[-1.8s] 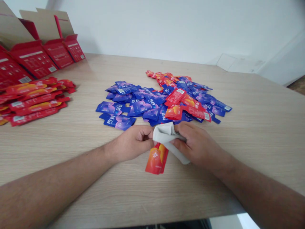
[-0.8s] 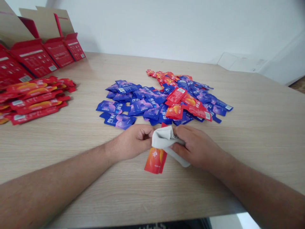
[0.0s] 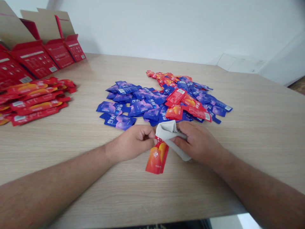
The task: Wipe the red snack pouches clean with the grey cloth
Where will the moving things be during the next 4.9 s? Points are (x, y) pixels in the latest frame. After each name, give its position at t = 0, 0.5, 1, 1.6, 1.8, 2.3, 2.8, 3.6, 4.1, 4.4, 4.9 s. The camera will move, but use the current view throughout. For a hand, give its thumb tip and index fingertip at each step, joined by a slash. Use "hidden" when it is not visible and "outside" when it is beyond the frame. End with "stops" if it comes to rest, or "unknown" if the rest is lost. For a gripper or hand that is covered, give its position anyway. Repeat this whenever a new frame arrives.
red snack pouch: (158, 154) (156, 158) (159, 154) (159, 157) (159, 159) (159, 156) (159, 157) (158, 156) (157, 157) (160, 152) (162, 131)
grey cloth: (170, 135) (166, 143) (171, 133) (170, 135) (167, 141) (171, 134) (169, 139) (170, 135) (167, 142) (169, 136) (156, 151)
left hand: (159, 144)/(154, 146) (160, 145)/(155, 147) (159, 145)/(154, 149) (159, 148)/(158, 151) (159, 149)/(157, 151) (159, 147)/(155, 150) (159, 148)/(154, 150) (159, 147)/(156, 149) (159, 146)/(155, 148) (162, 141)/(157, 144) (159, 131)/(154, 137)
right hand: (173, 140)/(175, 138) (172, 143)/(173, 140) (173, 137)/(176, 135) (173, 138)/(176, 137) (172, 141)/(174, 138) (173, 138)/(177, 137) (173, 139)/(175, 137) (173, 140)/(176, 138) (172, 142)/(174, 140) (172, 139)/(177, 138) (169, 153)/(167, 149)

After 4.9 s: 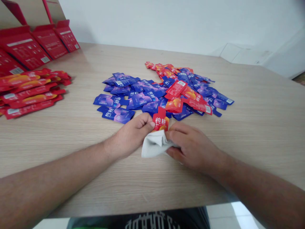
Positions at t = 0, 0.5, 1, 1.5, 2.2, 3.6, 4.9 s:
red snack pouch: (160, 124) (160, 125) (158, 119) (156, 125) (157, 124) (157, 147) (158, 142)
grey cloth: (155, 144) (154, 147) (161, 135) (157, 148) (156, 147) (166, 133) (171, 125)
left hand: (157, 124)/(152, 130) (157, 122)/(152, 128) (156, 120)/(150, 124) (155, 118)/(149, 121) (155, 120)/(150, 123) (163, 134)/(159, 136) (160, 131)/(156, 135)
right hand: (168, 145)/(166, 141) (166, 148)/(162, 143) (168, 142)/(167, 138) (169, 144)/(167, 141) (168, 145)/(167, 142) (170, 133)/(173, 129) (171, 131)/(174, 129)

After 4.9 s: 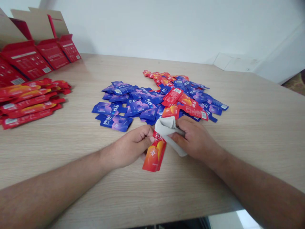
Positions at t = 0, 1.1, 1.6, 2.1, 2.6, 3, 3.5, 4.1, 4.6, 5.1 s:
red snack pouch: (156, 149) (155, 153) (155, 152) (155, 152) (154, 152) (153, 154) (152, 160) (156, 150) (156, 149) (146, 137)
grey cloth: (168, 132) (167, 135) (168, 134) (166, 137) (165, 139) (164, 141) (160, 145) (169, 131) (176, 126) (174, 140)
left hand: (157, 139)/(154, 143) (158, 140)/(153, 144) (157, 138)/(153, 143) (157, 138)/(152, 143) (157, 138)/(152, 142) (157, 138)/(152, 141) (156, 134)/(152, 140) (157, 139)/(153, 143) (159, 140)/(151, 145) (151, 130)/(148, 133)
right hand: (169, 138)/(172, 136) (169, 137)/(173, 135) (169, 137)/(172, 136) (168, 140)/(171, 137) (168, 141)/(170, 138) (168, 146)/(167, 142) (166, 151)/(165, 148) (169, 137)/(173, 134) (174, 124)/(177, 123) (174, 136)/(165, 127)

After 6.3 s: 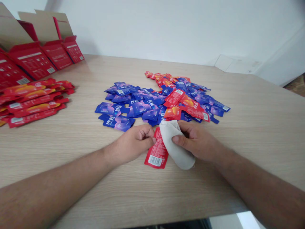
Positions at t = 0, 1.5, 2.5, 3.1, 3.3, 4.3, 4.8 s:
red snack pouch: (157, 148) (156, 150) (157, 148) (156, 148) (156, 151) (154, 160) (156, 147)
grey cloth: (173, 143) (168, 138) (168, 137) (168, 137) (168, 139) (163, 146) (168, 137)
right hand: (171, 137)/(170, 135) (172, 141)/(173, 139) (172, 141)/(173, 138) (171, 140)/(173, 137) (172, 142)/(173, 138) (171, 145)/(172, 141) (171, 144)/(171, 140)

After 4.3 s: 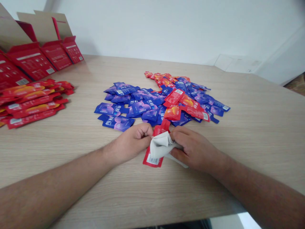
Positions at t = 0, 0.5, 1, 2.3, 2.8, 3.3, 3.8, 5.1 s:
red snack pouch: (153, 161) (155, 147) (157, 135) (158, 134) (158, 126) (158, 134) (157, 126) (158, 134)
grey cloth: (163, 146) (167, 137) (156, 159) (155, 160) (161, 143) (154, 163) (160, 145) (156, 160)
left hand: (157, 138)/(151, 142) (156, 137)/(150, 140) (155, 132)/(150, 136) stops
right hand: (171, 145)/(171, 141) (170, 144)/(171, 140) (169, 153)/(167, 150) (169, 153)/(166, 149) (169, 151)/(167, 146) (168, 156)/(164, 151) (170, 151)/(167, 146) (170, 154)/(166, 150)

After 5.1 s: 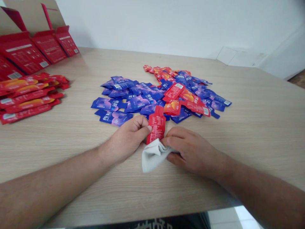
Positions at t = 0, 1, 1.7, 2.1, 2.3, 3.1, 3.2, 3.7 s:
red snack pouch: (156, 129) (156, 129) (155, 153) (157, 144) (156, 151) (157, 144) (156, 150) (157, 145)
grey cloth: (154, 155) (153, 156) (163, 137) (169, 128) (164, 136) (169, 128) (166, 134) (168, 130)
left hand: (153, 128)/(148, 131) (153, 129)/(148, 132) (158, 139)/(152, 141) stops
right hand: (168, 149)/(164, 145) (167, 151)/(162, 146) (169, 137)/(171, 132) (171, 132)/(173, 129) (169, 136)/(172, 132) stops

